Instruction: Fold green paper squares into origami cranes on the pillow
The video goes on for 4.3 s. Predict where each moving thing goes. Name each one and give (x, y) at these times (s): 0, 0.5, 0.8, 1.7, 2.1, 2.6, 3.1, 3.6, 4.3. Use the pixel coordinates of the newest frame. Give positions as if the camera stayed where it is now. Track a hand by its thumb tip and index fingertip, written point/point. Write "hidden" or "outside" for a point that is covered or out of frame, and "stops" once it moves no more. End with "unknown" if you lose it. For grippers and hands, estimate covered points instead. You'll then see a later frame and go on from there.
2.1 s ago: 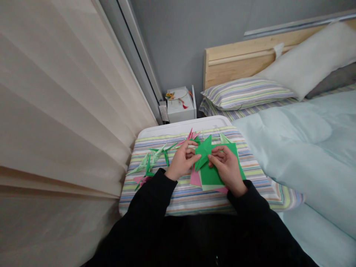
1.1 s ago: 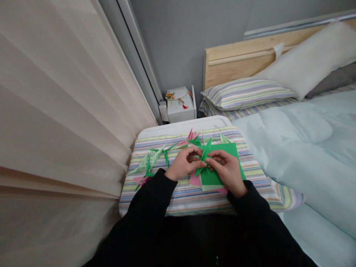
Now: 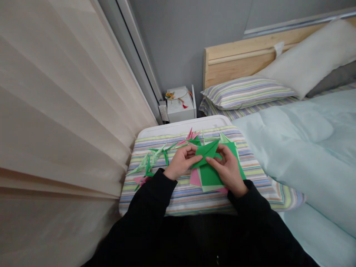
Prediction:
left hand: (206, 158)/(199, 155) (201, 151)/(196, 148) (199, 149)/(200, 151) (202, 154)/(198, 153) (207, 157)/(202, 156) (204, 155)/(199, 157) (203, 154)/(200, 156) (198, 149)/(195, 154) (196, 150)/(195, 155)
right hand: (206, 158)/(211, 151) (207, 158)/(220, 140) (208, 156)/(210, 158) (208, 157)/(210, 152) (204, 160)/(206, 157) (209, 154)/(211, 157) (208, 155)/(215, 143) (211, 153)/(217, 144) (199, 162)/(204, 157)

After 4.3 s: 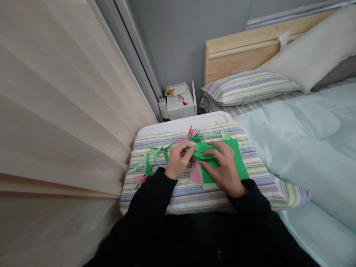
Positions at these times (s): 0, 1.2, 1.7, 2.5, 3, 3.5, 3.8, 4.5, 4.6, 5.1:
partly folded green origami crane: (202, 151) (204, 152) (205, 153) (204, 154) (202, 160) (205, 164) (206, 160) (201, 154) (201, 156) (202, 159)
left hand: (196, 148)/(195, 153) (202, 151)/(197, 142) (204, 155)/(200, 147) (203, 154)/(197, 153) (206, 155)/(200, 153) (209, 161)/(201, 162) (207, 160)/(203, 158) (200, 151)/(193, 147) (201, 152)/(195, 147) (206, 155)/(201, 156)
right hand: (200, 160)/(204, 155) (203, 157)/(207, 162) (204, 158)/(207, 162) (204, 157)/(209, 160) (198, 165)/(203, 154) (205, 157)/(211, 158) (210, 154)/(214, 156) (205, 156)/(211, 157) (203, 157)/(207, 159) (202, 158)/(206, 161)

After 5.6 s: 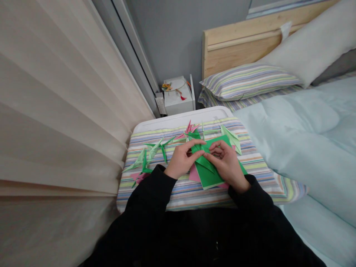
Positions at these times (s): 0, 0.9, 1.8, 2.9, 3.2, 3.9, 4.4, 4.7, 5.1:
partly folded green origami crane: (201, 157) (201, 157) (200, 153) (200, 149) stops
left hand: (206, 153)/(206, 144) (205, 152)/(203, 149) (204, 151)/(203, 150) (201, 145)/(198, 144) (202, 146)/(201, 144) (201, 148)/(201, 145) (203, 148)/(199, 146) (200, 147)/(197, 144) (202, 149)/(199, 147)
right hand: (203, 153)/(210, 150) (203, 155)/(206, 154) (203, 155)/(207, 154) (204, 153)/(210, 150) (209, 150)/(214, 149) (206, 149)/(209, 159) (204, 150)/(207, 159) (206, 149)/(207, 158) (208, 148)/(209, 156)

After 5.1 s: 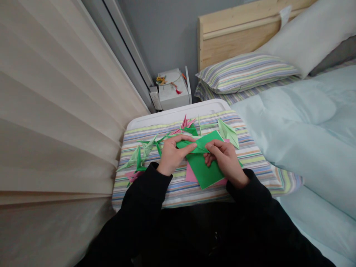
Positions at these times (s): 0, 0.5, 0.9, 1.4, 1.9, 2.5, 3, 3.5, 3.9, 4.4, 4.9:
partly folded green origami crane: (199, 146) (195, 144) (198, 140) (198, 167) stops
left hand: (198, 145)/(195, 142) (196, 140)/(192, 139) (190, 136)/(193, 132) (210, 165)/(205, 160) (208, 159)/(205, 158) (207, 156)/(202, 157) stops
right hand: (204, 144)/(205, 151) (197, 152)/(202, 156) (217, 140)/(218, 143) (209, 153)/(212, 156) (205, 152)/(207, 155) (201, 152)/(205, 154) (202, 152)/(205, 154) (201, 151)/(204, 153) (199, 151)/(205, 153) (198, 151)/(204, 153) (202, 146)/(205, 154)

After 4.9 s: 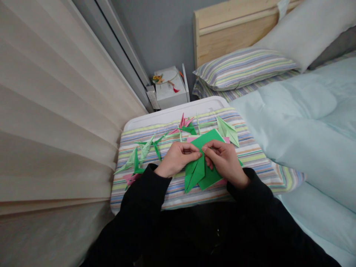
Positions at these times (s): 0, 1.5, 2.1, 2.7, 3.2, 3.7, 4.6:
partly folded green origami crane: (196, 169) (201, 156) (199, 152) (201, 152) (201, 150) (198, 146) (199, 150)
left hand: (207, 157)/(201, 156) (203, 149)/(194, 152) (198, 145)/(189, 151) (204, 150)/(196, 153) (204, 149)/(195, 154) (199, 144)/(192, 150) (200, 148)/(192, 153)
right hand: (201, 146)/(203, 154) (202, 148)/(208, 159) (200, 149)/(201, 160) (201, 148)/(201, 162) (198, 156)/(199, 160) (199, 156)/(199, 160) (195, 156)/(199, 158)

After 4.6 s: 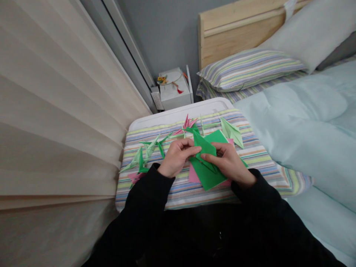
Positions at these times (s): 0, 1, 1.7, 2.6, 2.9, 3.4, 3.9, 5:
partly folded green origami crane: (204, 151) (201, 157) (203, 157) (204, 149) (205, 148) (199, 145) (199, 150) (200, 156)
left hand: (205, 149)/(196, 153) (194, 139)/(190, 144) (208, 153)/(201, 148) (206, 151)/(206, 143) (207, 153)/(206, 144) (198, 142)/(187, 130) (202, 146)/(193, 140) (203, 146)/(196, 149)
right hand: (199, 156)/(204, 158) (198, 160)/(206, 164) (205, 147)/(211, 153) (209, 145)/(214, 152) (209, 145)/(217, 134) (207, 146)/(213, 145) (201, 151)/(204, 148) (200, 152)/(206, 159)

